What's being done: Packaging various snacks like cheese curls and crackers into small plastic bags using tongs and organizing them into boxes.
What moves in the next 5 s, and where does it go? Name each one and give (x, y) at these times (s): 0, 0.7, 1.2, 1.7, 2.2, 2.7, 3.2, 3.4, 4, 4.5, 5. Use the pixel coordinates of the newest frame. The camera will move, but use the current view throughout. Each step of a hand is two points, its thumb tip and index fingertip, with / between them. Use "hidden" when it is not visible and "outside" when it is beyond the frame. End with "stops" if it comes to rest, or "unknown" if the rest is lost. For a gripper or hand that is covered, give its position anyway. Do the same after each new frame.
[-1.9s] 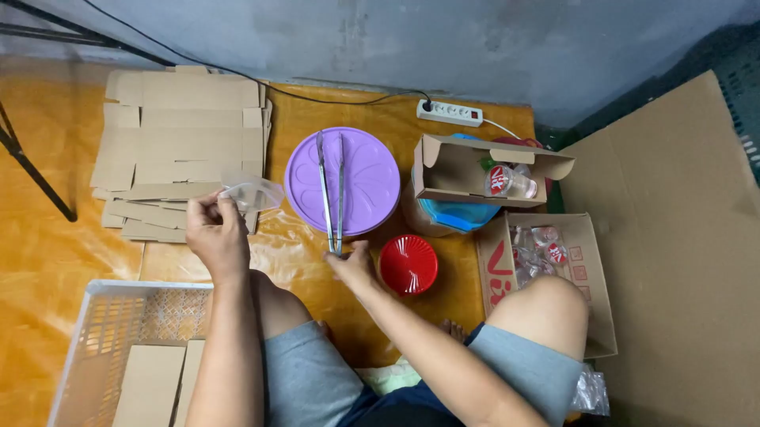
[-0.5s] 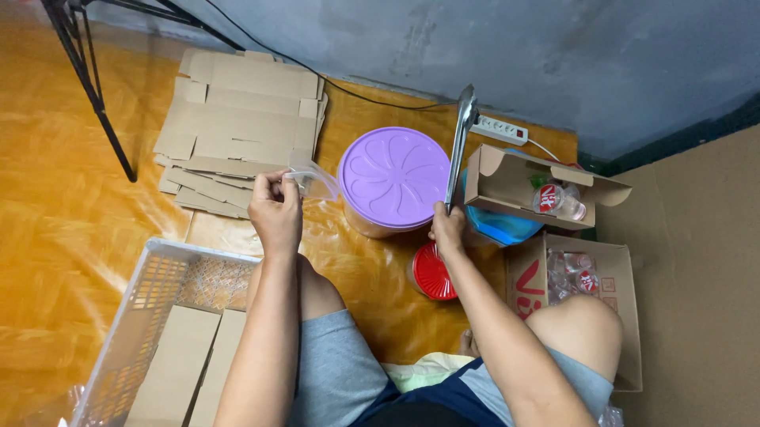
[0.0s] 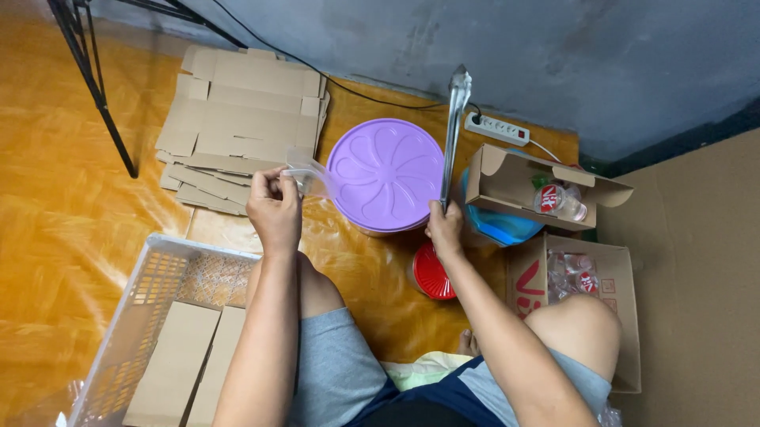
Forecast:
metal tongs: (452, 140) (339, 202) (402, 193) (452, 203) (428, 220) (427, 204) (433, 209) (418, 196) (410, 187) (409, 180) (417, 181)
small clear plastic bag: (309, 177) (304, 176) (319, 168) (352, 175) (367, 155) (367, 156) (367, 146) stops
round purple lid: (386, 174) (346, 256) stops
left hand: (283, 176)/(286, 169) (273, 176)/(275, 170) (291, 172)/(292, 168) (335, 168)/(336, 167) (363, 166)/(363, 161) (365, 159)/(366, 162) (346, 143)/(348, 140) stops
right hand: (432, 201)/(431, 209) (362, 249)/(372, 248) (424, 237)/(432, 234) (491, 258)/(493, 228) (474, 265)/(478, 240) (461, 251)/(468, 228) (460, 245)/(469, 223) (443, 229)/(451, 207) (430, 216)/(437, 197) (427, 208)/(430, 187) (435, 209)/(441, 192)

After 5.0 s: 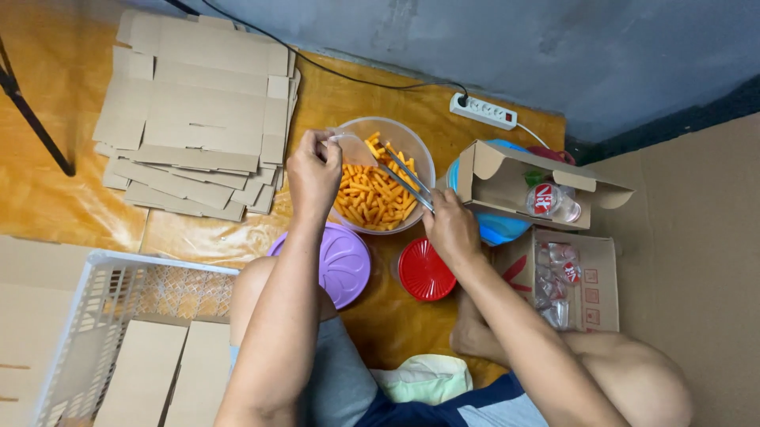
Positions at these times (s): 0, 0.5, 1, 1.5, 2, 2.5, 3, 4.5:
metal tongs: (406, 180) (445, 211) (451, 237) (449, 228) (471, 223) (415, 209) (412, 204) (429, 212)
small clear plastic bag: (353, 148) (353, 154) (370, 164) (377, 169) (362, 156) (368, 161) stops
bunch of orange cheese curls: (375, 145) (393, 153) (384, 177) hidden hidden hidden hidden hidden
left hand: (330, 145)/(333, 139) (331, 146)/(332, 144) (359, 159)/(355, 159) (356, 165)/(358, 164) (337, 149)/(338, 150) (349, 153)/(346, 154) stops
right hand: (426, 212)/(432, 193) (465, 252)/(474, 232) (486, 285)/(491, 255) (485, 280)/(494, 250) (493, 274)/(506, 248) (439, 243)/(450, 223) (438, 232)/(445, 216) (452, 244)/(460, 229)

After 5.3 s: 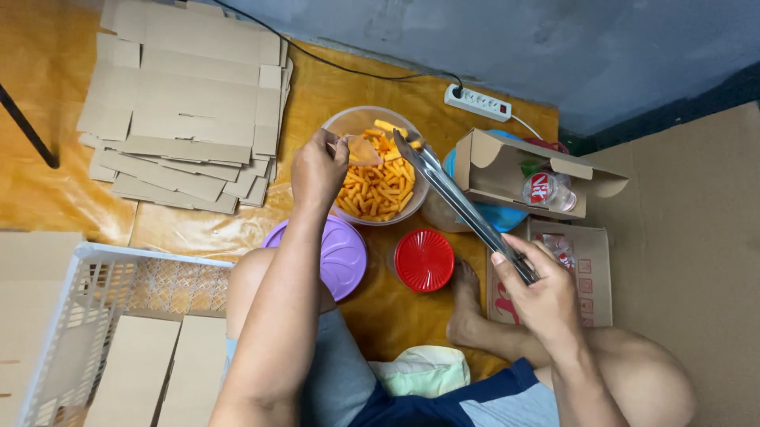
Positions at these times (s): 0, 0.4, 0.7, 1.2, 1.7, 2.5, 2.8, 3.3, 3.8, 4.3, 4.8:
metal tongs: (461, 205) (455, 202) (451, 220) (442, 214) (430, 217) (395, 206) (395, 206) (382, 207) (379, 186) (391, 186) (443, 207)
small clear plastic bag: (360, 151) (365, 159) (361, 160) (368, 162) (351, 139) (354, 147) (355, 148) (353, 149) (352, 148) (351, 147) (348, 139)
bunch of orange cheese curls: (389, 128) (378, 126) (369, 156) hidden hidden hidden hidden hidden hidden hidden hidden
left hand: (342, 144)/(337, 148) (349, 151)/(341, 153) (346, 152)/(340, 154) (351, 155)/(347, 157) (326, 134)/(322, 137) (333, 140)/(331, 142) (334, 140)/(332, 142) (334, 139)/(331, 142) (333, 140)/(331, 142) (331, 140)/(329, 142) (322, 136)/(321, 139)
right hand: (494, 261)/(501, 241) (487, 255)/(495, 233) (485, 268)/(490, 245) (477, 261)/(480, 235) (455, 256)/(461, 233) (420, 232)/(426, 219) (418, 231)/(425, 219) (401, 234)/(410, 218) (406, 217)/(410, 197) (412, 213)/(417, 198) (461, 244)/(469, 226)

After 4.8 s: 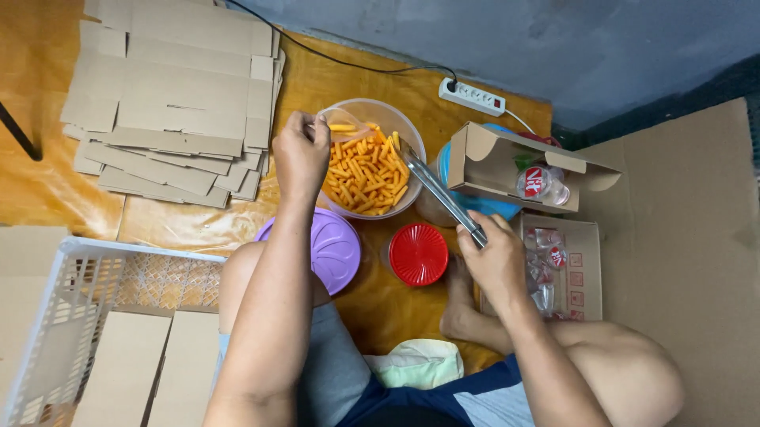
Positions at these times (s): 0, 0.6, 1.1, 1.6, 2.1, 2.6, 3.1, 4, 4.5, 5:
metal tongs: (442, 195) (416, 196) (439, 202) (397, 181) (400, 167) (402, 166) (419, 178) (385, 176) (388, 180) (422, 194)
small clear plastic bag: (346, 126) (354, 140) (341, 128) (345, 130) stops
bunch of orange cheese curls: (395, 140) (352, 131) hidden hidden hidden hidden hidden hidden hidden hidden
left hand: (319, 123)/(318, 126) (339, 134)/(335, 138) (317, 122)/(315, 124) (322, 125)/(320, 128) (327, 126)/(326, 129) stops
right hand: (460, 232)/(467, 214) (452, 249)/(458, 226) (460, 243)/(473, 217) (416, 217)/(427, 197) (416, 205)/(425, 183) (419, 202)/(426, 182) (437, 218)/(446, 200) (405, 207)/(415, 192) (404, 210)/(412, 199) (439, 228)/(444, 213)

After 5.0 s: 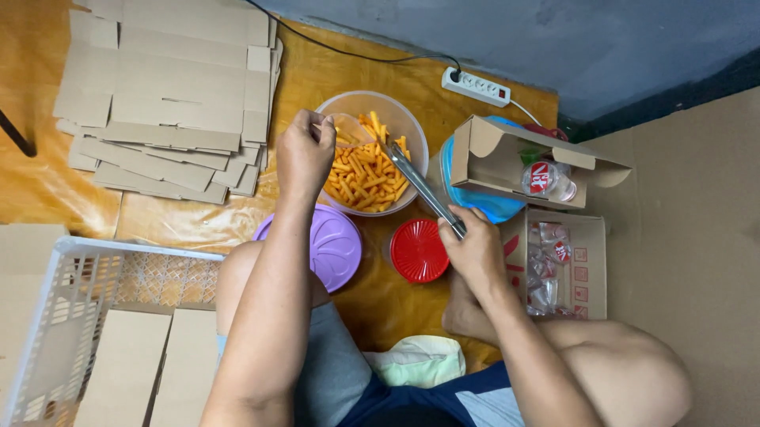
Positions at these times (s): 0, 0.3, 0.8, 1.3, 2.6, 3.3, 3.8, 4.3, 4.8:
metal tongs: (425, 190) (457, 205) (438, 212) (431, 200) (371, 167) (371, 162) (371, 161) (385, 169) (439, 179)
small clear plastic bag: (349, 130) (357, 134) (362, 149) (367, 151) (343, 119) (345, 121) (345, 121) (343, 117) (341, 116)
bunch of orange cheese curls: (379, 126) (392, 115) (371, 154) (375, 159) hidden hidden hidden hidden hidden
left hand: (328, 124)/(325, 128) (336, 126)/(332, 130) (347, 139)/(338, 140) (350, 141)/(346, 143) (313, 111)/(317, 117) stops
right hand: (442, 225)/(448, 209) (480, 252)/(488, 230) (487, 262)/(493, 228) (476, 255)/(480, 224) (389, 194)/(399, 177) (396, 189)/(399, 168) (393, 187)/(398, 167) (406, 201)/(409, 184) (461, 223)/(468, 205)

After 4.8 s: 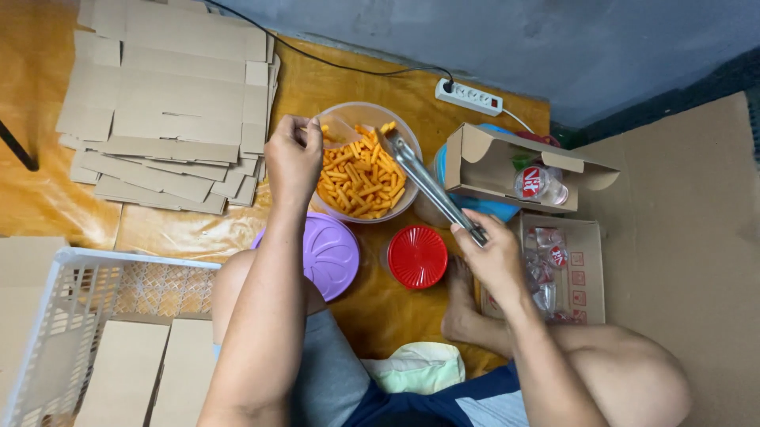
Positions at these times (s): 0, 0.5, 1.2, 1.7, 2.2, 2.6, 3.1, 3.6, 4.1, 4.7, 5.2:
metal tongs: (433, 189) (434, 212) (461, 205) (396, 206) (356, 183) (360, 182) (416, 206) (451, 201) (478, 158) (439, 63) (509, 69)
small clear plastic bag: (337, 130) (358, 151) (339, 130) (338, 132) (336, 136) (337, 137) (339, 135) (355, 147) (353, 155) (394, 209) (423, 230)
bunch of orange cheese curls: (388, 128) (365, 145) hidden hidden hidden hidden hidden hidden hidden hidden hidden
bunch of orange cheese curls: hidden hidden hidden hidden hidden hidden (358, 178) (362, 147) hidden hidden hidden
left hand: (311, 125)/(310, 128) (341, 143)/(338, 146) (316, 129)/(316, 119) (307, 124)/(312, 121) (309, 126)/(313, 124) (310, 129)/(315, 125) (308, 127)/(315, 123) (336, 140)/(339, 137) (327, 138)/(333, 139) (390, 160)/(375, 176) (402, 201)/(402, 189)
right hand: (456, 231)/(462, 213) (467, 261)/(471, 233) (488, 256)/(500, 229) (427, 241)/(429, 212) (395, 206)/(386, 188) (395, 207)/(390, 187) (451, 240)/(449, 216) (491, 251)/(489, 219) (522, 227)/(524, 198) (455, 186)/(453, 186) (486, 184)/(478, 190)

